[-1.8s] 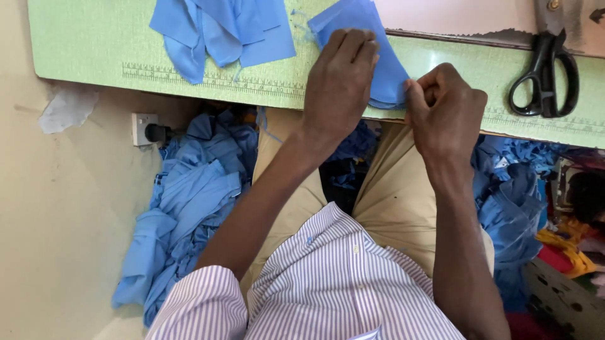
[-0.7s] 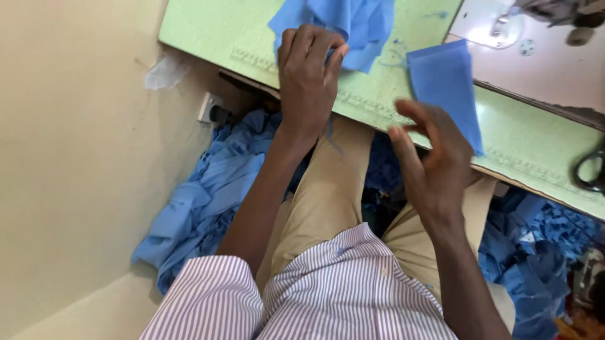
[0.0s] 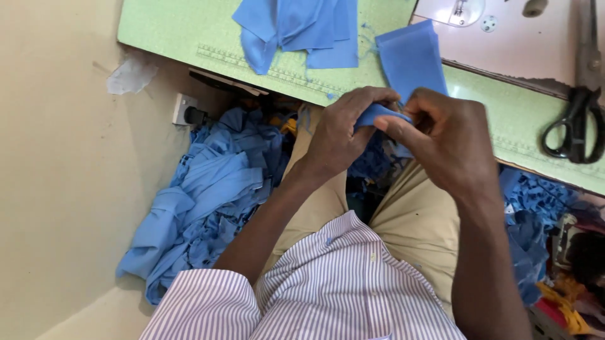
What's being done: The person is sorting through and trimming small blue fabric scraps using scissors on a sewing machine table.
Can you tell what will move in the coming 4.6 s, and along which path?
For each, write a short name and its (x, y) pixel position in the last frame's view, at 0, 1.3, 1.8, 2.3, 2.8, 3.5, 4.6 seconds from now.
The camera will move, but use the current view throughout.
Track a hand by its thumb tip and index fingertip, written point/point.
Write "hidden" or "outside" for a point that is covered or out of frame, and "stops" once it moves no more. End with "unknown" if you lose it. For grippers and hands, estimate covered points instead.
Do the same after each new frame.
curved blue fabric piece: (383, 118) (432, 74) (418, 68) (418, 76) (418, 76) (418, 76) hidden
curved blue fabric piece: hidden hidden hidden (289, 16) (337, 61) (401, 147) (428, 80)
left hand: (382, 118)/(393, 94) (434, 96)/(438, 61) (430, 115)/(438, 65) (287, 10)/(275, 2) (338, 85)/(342, 84) (372, 128)/(374, 125) unknown
right hand: (381, 121)/(401, 130) (444, 117)/(453, 128) (410, 151)/(434, 110) (430, 136)/(451, 110) (380, 112)/(345, 114) (422, 156)/(428, 150) (433, 119)/(448, 132)

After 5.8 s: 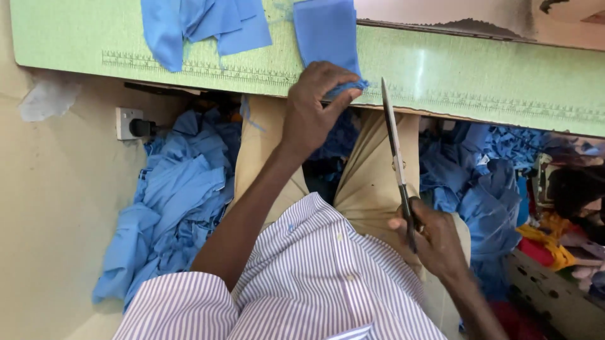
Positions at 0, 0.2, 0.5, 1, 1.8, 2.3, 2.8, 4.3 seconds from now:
black-handled scissors: (402, 184) (406, 162) (407, 142) (399, 204) (359, 165) (365, 169) (360, 184) hidden
stack of blue fabric pieces: (327, 42) (332, 40) (333, 45) (316, 71) (311, 76) (312, 81) (327, 96) (277, 106)
left hand: (358, 92)/(358, 80) (348, 88)/(351, 76) (345, 88)/(347, 88) (316, 133)/(308, 107) (319, 101)/(315, 114) (319, 107)/(315, 121) (314, 101)/(319, 109) (263, 90)/(267, 89)
right hand: (392, 221)/(397, 221) (392, 207)/(421, 195) (401, 185)/(439, 177) (409, 239)/(405, 253) (359, 195)/(360, 196) (360, 202)/(374, 208) (353, 215)/(362, 210) unknown

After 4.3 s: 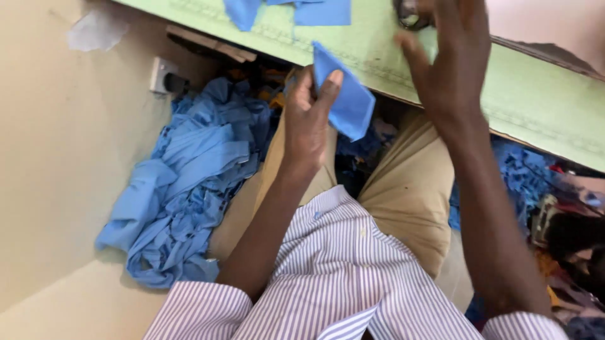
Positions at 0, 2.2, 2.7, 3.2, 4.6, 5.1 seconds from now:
curved blue fabric piece: hidden outside outside (338, 8) (401, 63) (413, 47)
left hand: (339, 77)/(340, 77) (263, 103)/(279, 98) outside (346, 43)/(350, 48) outside outside

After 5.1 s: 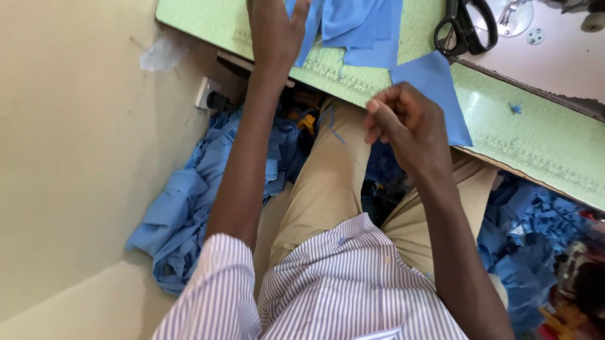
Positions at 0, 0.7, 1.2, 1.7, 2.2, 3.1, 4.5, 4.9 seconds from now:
curved blue fabric piece: (306, 28) (326, 29) (400, 148) (438, 102) (439, 111) (427, 96) stops
curved blue fabric piece: hidden hidden hidden hidden hidden (356, 20) (405, 144) (325, 189)
left hand: outside (308, 14)/(304, 6) (406, 110)/(394, 120) (434, 64)/(444, 49) (440, 82)/(455, 58) (361, 21)/(363, 16) (422, 111)/(416, 106) (318, 163)/(312, 158)
right hand: (369, 106)/(368, 111) (372, 93)/(384, 59) (411, 151)/(416, 143) (465, 133)/(468, 144) (450, 136)/(474, 138) (406, 126)/(400, 131) (440, 173)/(432, 174) (357, 207)/(361, 214)

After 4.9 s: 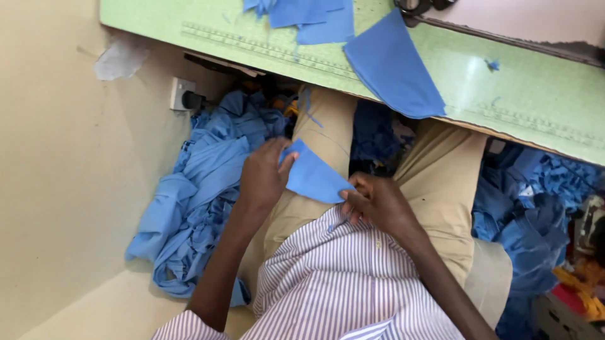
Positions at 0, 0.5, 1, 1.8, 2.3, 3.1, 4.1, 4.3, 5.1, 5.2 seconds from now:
curved blue fabric piece: hidden hidden outside (382, 141) (388, 147) (389, 171) (404, 78) (408, 64) (408, 71) (412, 71)
right hand: (344, 192)/(349, 199) (360, 110)/(357, 115) (341, 42)/(318, 49) (416, 140)/(435, 133) (383, 159)/(389, 152) (391, 171)/(405, 168) (444, 116)/(436, 124) (438, 102)/(446, 112) (453, 100)/(467, 104) (448, 110)/(465, 96)

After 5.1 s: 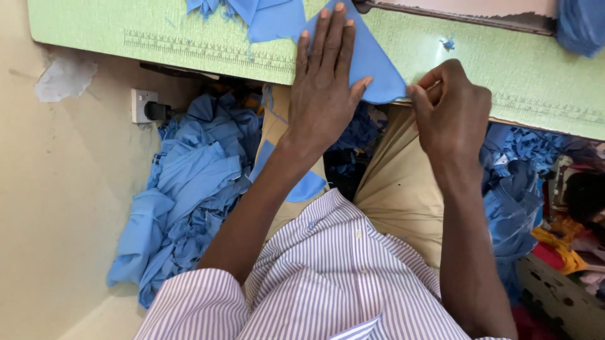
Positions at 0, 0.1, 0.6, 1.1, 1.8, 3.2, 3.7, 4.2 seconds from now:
curved blue fabric piece: (295, 181) (295, 181) (295, 181) (284, 148) (359, 51) (371, 65) (358, 65) (342, 39)
left hand: (372, 71)/(352, 22) (373, 72)/(353, 22) (327, 83)/(318, 48) (250, 124)/(255, 126) (339, 7)/outside (386, 73)/(359, 25) (354, 63)/(339, 14) outside
right hand: (411, 84)/(424, 86) (407, 94)/(421, 79) (365, 146)/(388, 110) (332, 173)/(331, 165) (399, 77)/(409, 85) (482, 96)/(472, 63) (393, 112)/(388, 92) (320, 101)/(312, 96)

